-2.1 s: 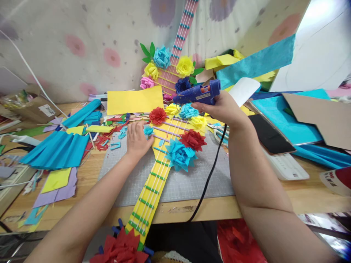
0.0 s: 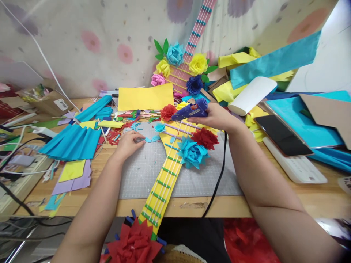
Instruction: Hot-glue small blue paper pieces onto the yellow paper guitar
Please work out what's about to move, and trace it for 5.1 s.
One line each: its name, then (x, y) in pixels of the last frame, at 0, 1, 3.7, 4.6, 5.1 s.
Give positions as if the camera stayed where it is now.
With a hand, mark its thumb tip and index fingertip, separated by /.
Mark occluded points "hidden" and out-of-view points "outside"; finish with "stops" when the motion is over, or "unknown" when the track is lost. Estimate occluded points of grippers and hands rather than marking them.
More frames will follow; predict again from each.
blue hot glue gun: (193, 110) (178, 124) (218, 90) (239, 125) (235, 111)
small blue paper petal: (147, 140) (155, 139) (147, 118) (155, 115) (154, 115)
left hand: (145, 141)/(144, 140) (158, 137)/(153, 139) (149, 120)/(147, 119) (157, 116)/(146, 110) (155, 115)/(149, 114)
right hand: (187, 121)/(189, 117) (175, 134)/(175, 129) (206, 100)/(210, 108) (226, 128)/(229, 133) (225, 113)/(227, 116)

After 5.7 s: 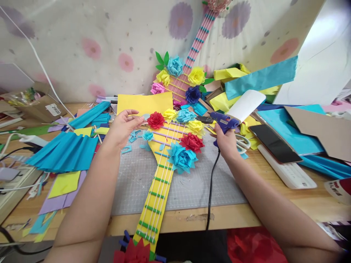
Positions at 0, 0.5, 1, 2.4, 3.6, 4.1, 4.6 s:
blue hot glue gun: (224, 121) (221, 135) stops
small blue paper petal: (146, 117) (156, 135) (155, 135) (152, 132) (150, 134) hidden hidden
left hand: (146, 118)/(137, 113) (154, 133)/(151, 122) (152, 136)/(153, 121) (149, 135)/(151, 135) (147, 138)/(150, 139) (141, 131)/(144, 131) (141, 128)/(142, 129)
right hand: (215, 123)/(217, 125) (214, 135)/(228, 128) (158, 136)/(154, 127) (161, 128)/(158, 128) (152, 131)/(148, 130) (150, 128)/(150, 130) (149, 122)/(148, 129)

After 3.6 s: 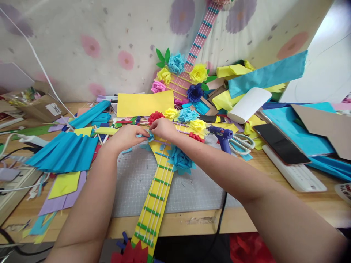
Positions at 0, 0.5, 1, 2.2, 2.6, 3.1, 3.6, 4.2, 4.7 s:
yellow paper guitar with flowers: (166, 163) (166, 163) (166, 163) (164, 169) (158, 171) (153, 171) stops
left hand: (148, 138)/(150, 139) (141, 131)/(144, 131) (141, 128)/(142, 129) (174, 180)/(156, 155) (164, 192)/(151, 166) (152, 205)/(145, 168) (139, 149)/(139, 148) (143, 149)/(143, 148) (145, 152)/(139, 150)
right hand: (152, 131)/(149, 130) (150, 128)/(150, 130) (149, 122)/(148, 129) (173, 129)/(172, 133) (182, 126)/(181, 130) (200, 110)/(199, 115) (205, 120)/(206, 124) (214, 121)/(216, 124) (214, 122)/(216, 125)

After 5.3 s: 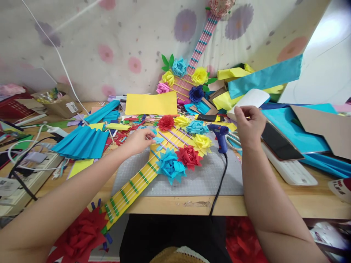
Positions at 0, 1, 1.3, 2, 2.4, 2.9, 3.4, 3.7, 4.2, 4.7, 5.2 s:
blue hot glue gun: (219, 132) (221, 131) (220, 132) (212, 119) (210, 121) (208, 126) (204, 127) (198, 132) stops
small blue paper petal: (158, 140) (160, 139) (161, 141) (163, 142) (162, 142) (165, 139) (165, 135) (169, 135) stops
left hand: (155, 141)/(153, 140) (159, 138)/(157, 147) (160, 137)/(156, 145) (164, 141)/(157, 143) (163, 136)/(155, 141) (169, 137)/(165, 142) (169, 138)/(169, 138) (167, 139)/(168, 138) (170, 137)/(170, 140) stops
right hand: (236, 108)/(235, 112) (210, 136)/(218, 128) (211, 139)/(222, 139) (203, 126)/(206, 128) (202, 127)/(204, 129) (200, 132)/(200, 130) (196, 133)/(195, 129) (192, 139)/(195, 139) stops

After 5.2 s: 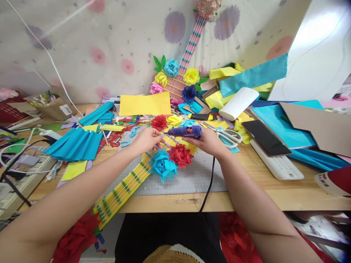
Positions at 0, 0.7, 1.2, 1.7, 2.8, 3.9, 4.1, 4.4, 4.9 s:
blue hot glue gun: (186, 132) (190, 131) (207, 121) (205, 125) stops
small blue paper petal: (163, 134) (162, 132) (158, 126) (149, 130) (149, 126) (149, 134) stops
left hand: (164, 138)/(163, 142) (165, 133)/(162, 137) (162, 127)/(158, 129) (151, 133)/(146, 131) (147, 123)/(142, 128) (146, 133)/(148, 133) stops
right hand: (183, 138)/(186, 137) (186, 137)/(188, 134) (202, 126)/(206, 129) (206, 120)/(218, 112) (153, 127)/(153, 128) (156, 138)/(154, 135) (153, 137)/(149, 131) (151, 139)/(150, 134) (149, 136)/(148, 132)

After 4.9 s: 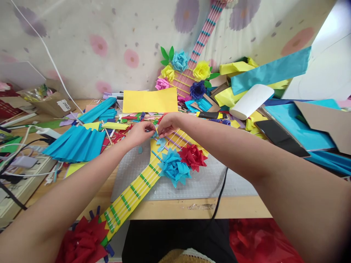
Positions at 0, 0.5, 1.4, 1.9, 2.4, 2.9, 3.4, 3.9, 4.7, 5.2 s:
blue hot glue gun: (222, 122) (222, 122) (222, 122) (222, 122) (222, 122) (222, 122) (222, 122) (224, 128) (221, 127) (207, 134)
small blue paper petal: (160, 142) (160, 142) (160, 142) (160, 142) (160, 142) (162, 142) (163, 142) (163, 142) (171, 135) (174, 133)
left hand: (154, 132)/(155, 132) (154, 133)/(155, 132) (152, 133)/(154, 132) (144, 128)/(147, 126) (145, 134)/(145, 133) (164, 144)/(159, 142) (163, 144)/(161, 144) (163, 145)/(161, 145) (171, 139)/(170, 141) (174, 137)/(173, 141)
right hand: (157, 135)/(156, 131) (158, 132)/(157, 131) (157, 137)/(155, 126) (164, 135)/(157, 128) (177, 129)/(179, 130) (212, 118)/(210, 117) (241, 119)/(243, 115) (216, 136)/(222, 134) (209, 134)/(208, 133) (200, 141)/(196, 136)

